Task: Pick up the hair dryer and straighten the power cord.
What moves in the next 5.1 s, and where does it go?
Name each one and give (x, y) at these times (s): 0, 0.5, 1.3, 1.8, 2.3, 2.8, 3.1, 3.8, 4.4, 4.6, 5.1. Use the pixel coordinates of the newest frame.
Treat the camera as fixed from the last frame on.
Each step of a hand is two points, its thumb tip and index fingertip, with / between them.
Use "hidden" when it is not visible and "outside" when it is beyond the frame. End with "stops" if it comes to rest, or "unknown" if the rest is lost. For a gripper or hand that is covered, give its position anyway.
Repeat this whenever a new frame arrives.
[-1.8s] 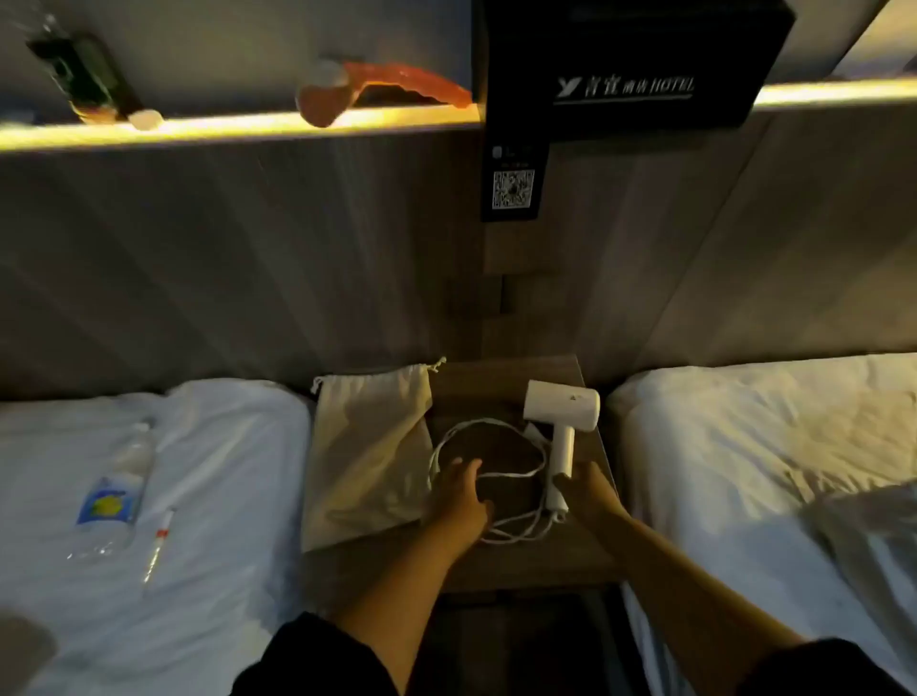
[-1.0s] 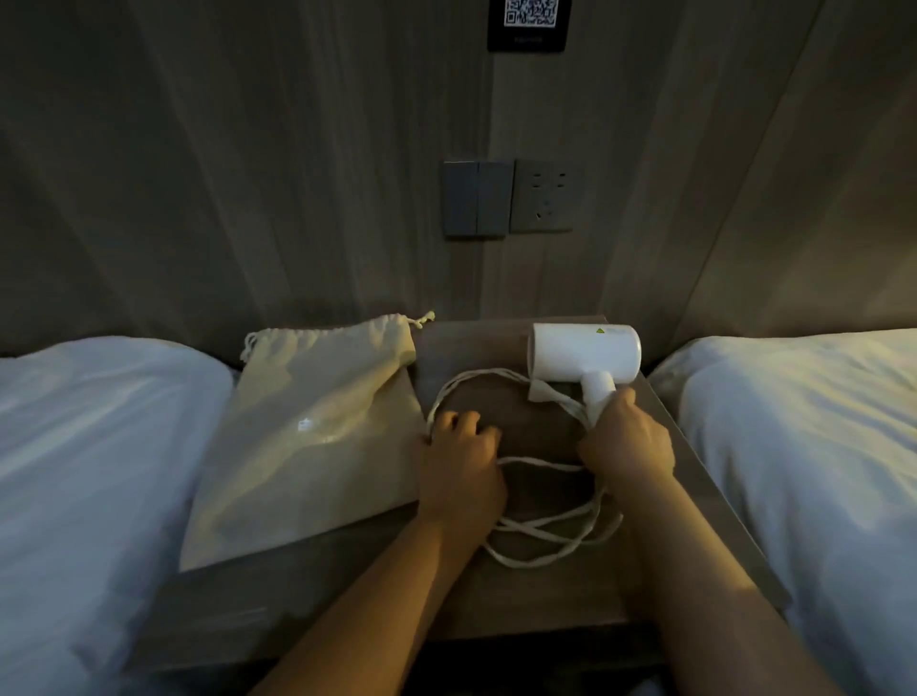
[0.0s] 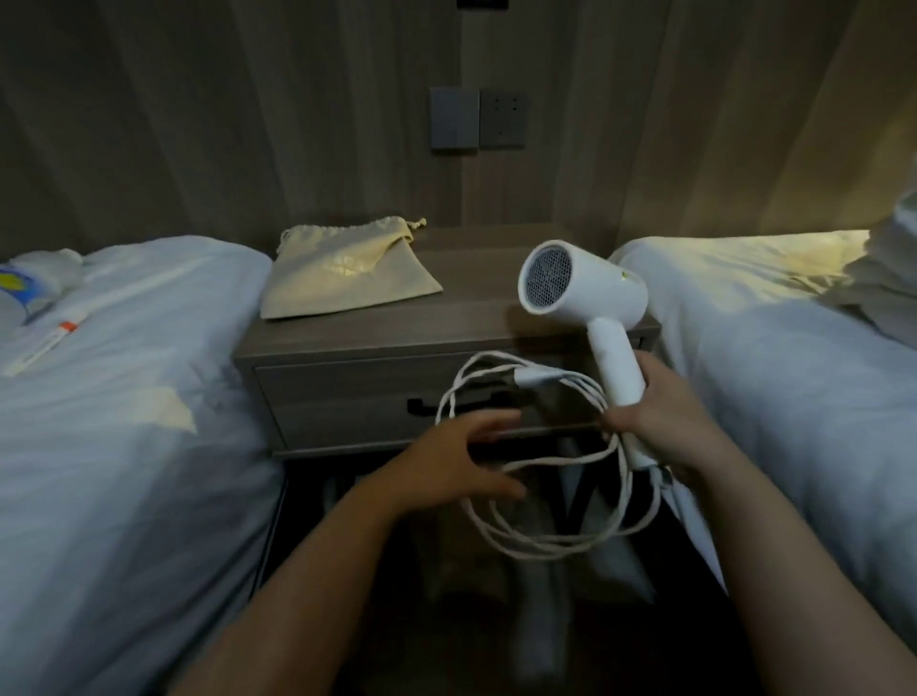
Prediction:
white hair dryer with power cord: (593, 304) (497, 453) (456, 414) (418, 415) (442, 410) (452, 417) (407, 383) (460, 385) (448, 406) stops
left hand: (518, 492)/(525, 417) (483, 457)/(475, 421) (487, 426)/(497, 426) (476, 442)/(465, 434) (486, 440)/(482, 420) (492, 459)/(485, 463) (451, 426)/(441, 430) (500, 433)/(491, 434) (473, 450)/(468, 449) (480, 453)/(474, 451) (479, 459)/(467, 451)
right hand: (599, 423)/(604, 361) (585, 529)/(536, 460) (516, 491)/(500, 433) (567, 445)/(549, 417) (576, 438)/(539, 419) (600, 409)/(586, 383) (665, 415)/(651, 418) (545, 395)/(536, 416) (627, 381)/(626, 390) (625, 391)/(625, 396) (602, 422)/(590, 460)

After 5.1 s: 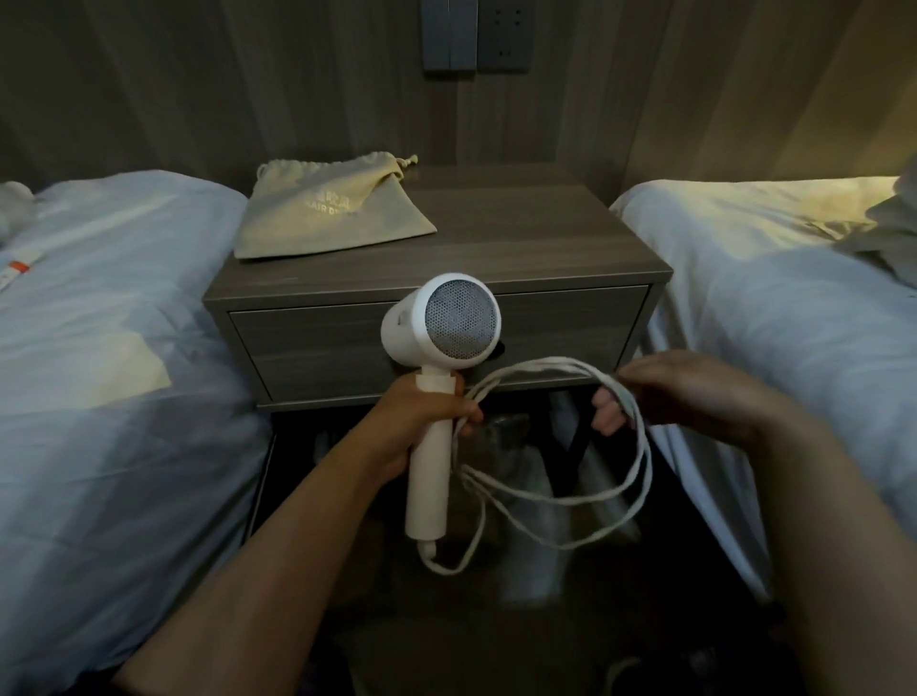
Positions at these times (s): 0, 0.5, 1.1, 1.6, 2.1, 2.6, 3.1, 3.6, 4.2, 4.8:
white hair dryer with power cord: (440, 354) (449, 362) (472, 376) (456, 367) (442, 368) (455, 367) (408, 335) (362, 313) (436, 333) (432, 322)
left hand: (475, 410)/(463, 401) (476, 416)/(471, 405) (495, 435)/(487, 421) (476, 424)/(476, 408) (461, 425)/(457, 412) (477, 423)/(473, 410) (452, 381)/(449, 377) (416, 357)/(404, 352) (469, 355)/(478, 365) (462, 345)/(475, 332)
right hand: (608, 370)/(593, 411) (629, 329)/(619, 347) (527, 389)/(549, 420) (560, 379)/(562, 399) (600, 347)/(588, 371) (529, 414)/(535, 438) (567, 354)/(559, 368) (611, 394)/(624, 406) (510, 413)/(515, 429) (468, 449)/(468, 416)

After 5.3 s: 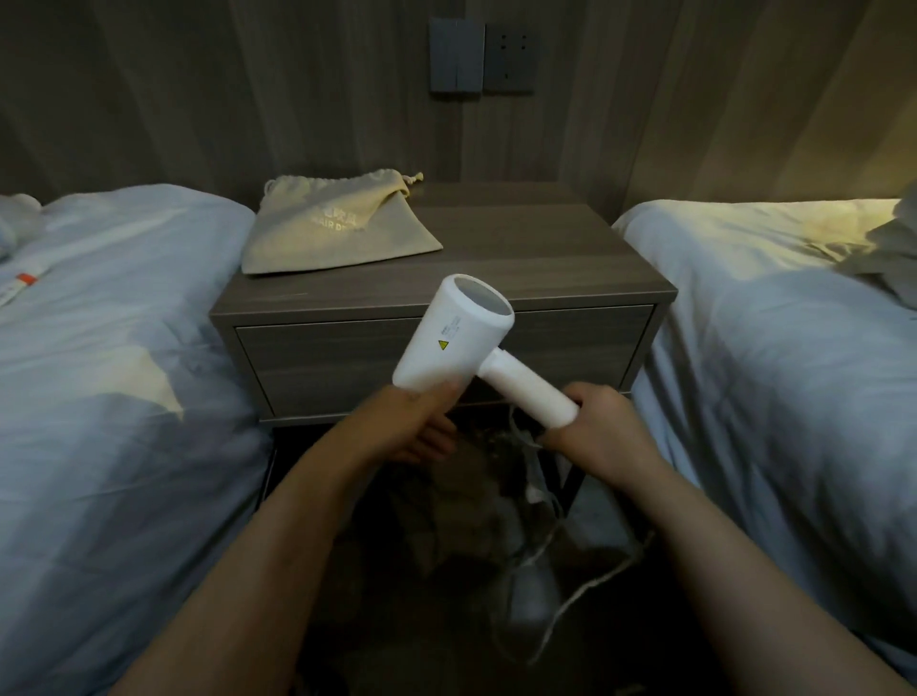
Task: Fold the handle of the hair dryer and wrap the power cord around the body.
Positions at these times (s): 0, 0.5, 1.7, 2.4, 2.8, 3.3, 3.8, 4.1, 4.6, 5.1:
white hair dryer with power cord: (467, 349) (448, 426) (443, 399) (517, 449) (524, 465) (482, 381) (459, 321) (438, 304) (464, 331) (514, 410)
left hand: (455, 375)/(459, 429) (452, 387)/(432, 343) (429, 353)/(389, 334) (485, 468)/(482, 381) (491, 508)/(509, 425) (450, 408)/(459, 375) (427, 342)/(442, 338) (408, 336)/(419, 324) (457, 377)/(421, 323) (507, 448)/(485, 392)
right hand: (539, 437)/(548, 413) (561, 468)/(531, 398) (519, 383)/(522, 421) (541, 405)/(564, 427) (543, 411)/(555, 424) (613, 351)/(595, 354) (526, 411)/(506, 423) (546, 404)/(532, 431) (522, 449)/(502, 446) (511, 414)/(532, 412)

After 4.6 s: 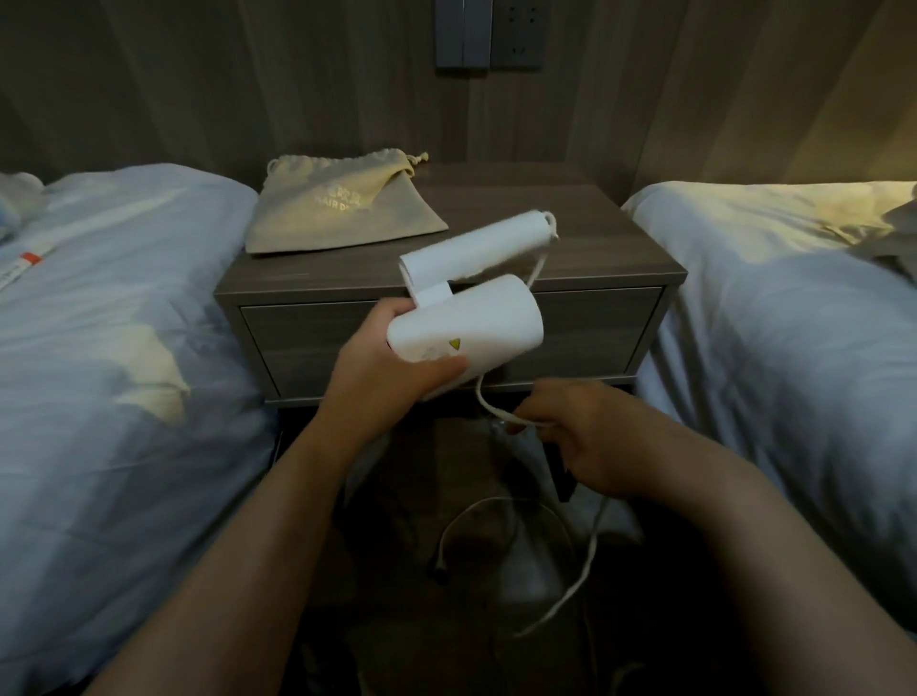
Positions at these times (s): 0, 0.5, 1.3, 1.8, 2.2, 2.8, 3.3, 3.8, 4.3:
white hair dryer with power cord: (470, 310) (519, 390) (526, 452) (525, 423) (499, 343) (540, 364) (541, 385) (529, 379) (537, 360)
left hand: (463, 357)/(427, 302) (512, 428)/(490, 372) (494, 473)/(500, 416) (481, 439)/(494, 394) (474, 379)/(468, 346) (537, 406)/(478, 301) (512, 371)/(487, 307) (492, 349)/(485, 344) (551, 430)/(465, 308)
right hand: (527, 428)/(507, 426) (516, 394)/(538, 393) (575, 389)/(612, 396) (573, 381)/(579, 380) (549, 417)/(519, 347) (578, 359)/(539, 352) (604, 377)/(545, 361) (566, 361)/(525, 350) (570, 351)/(537, 338)

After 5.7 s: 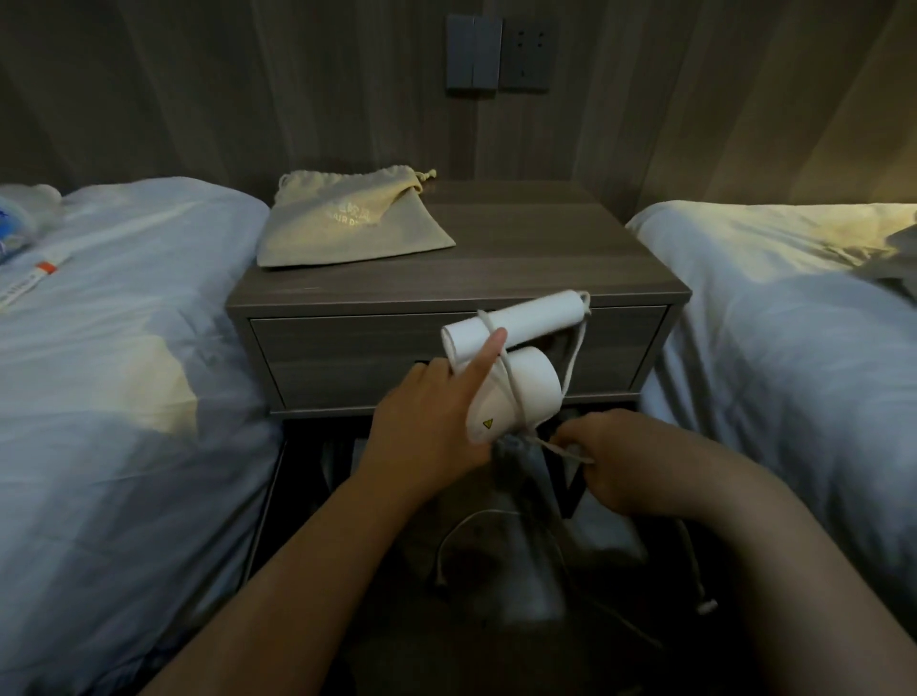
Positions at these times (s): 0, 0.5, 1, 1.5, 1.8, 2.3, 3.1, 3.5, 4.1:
white hair dryer with power cord: (512, 372) (528, 442) (550, 450) (562, 464) (559, 462) (562, 484) (530, 385) (523, 376) (516, 395)
left hand: (500, 434)/(498, 318) (501, 493)/(533, 383) (515, 502)/(558, 405) (529, 515)/(584, 432) (525, 513)/(569, 430) (520, 529)/(557, 433) (517, 432)/(496, 335) (532, 429)/(484, 320) (465, 363)/(470, 334)
right hand: (582, 468)/(550, 460) (575, 397)/(573, 385) (606, 391)/(599, 388) (576, 390)/(606, 393) (571, 394)/(614, 402) (620, 390)/(647, 403) (583, 427)/(561, 399) (557, 377)/(519, 373) (566, 402)/(520, 380)

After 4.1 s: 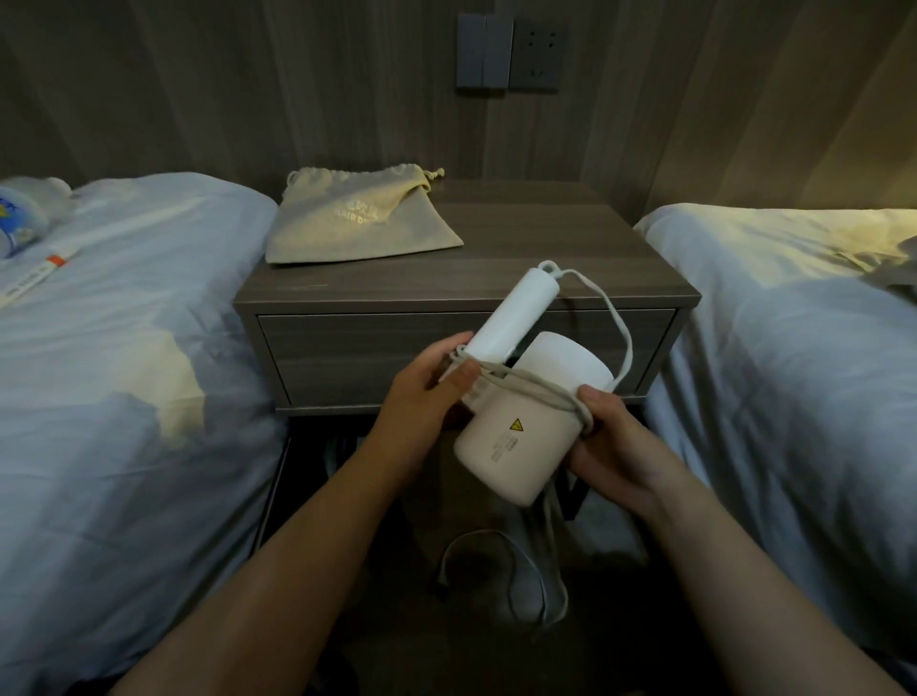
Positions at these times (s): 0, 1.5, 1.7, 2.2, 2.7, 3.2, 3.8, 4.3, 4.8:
white hair dryer with power cord: (524, 396) (513, 367) (512, 360) (487, 336) (513, 359) (522, 395) (540, 452) (563, 476) (569, 486)
left hand: (473, 363)/(479, 334) (535, 441)/(471, 313) (535, 431)/(466, 306) (515, 405)/(431, 291) (513, 432)/(487, 306) (496, 460)/(509, 340) (502, 502)/(548, 391) (526, 518)/(584, 427) (523, 523)/(584, 437)
right hand: (576, 404)/(529, 381) (533, 399)/(556, 412) (547, 418)/(541, 403) (551, 420)/(553, 448) (577, 491)/(552, 477) (558, 417)/(556, 414) (600, 405)/(609, 398) (579, 405)/(621, 399) (625, 389)/(622, 386)

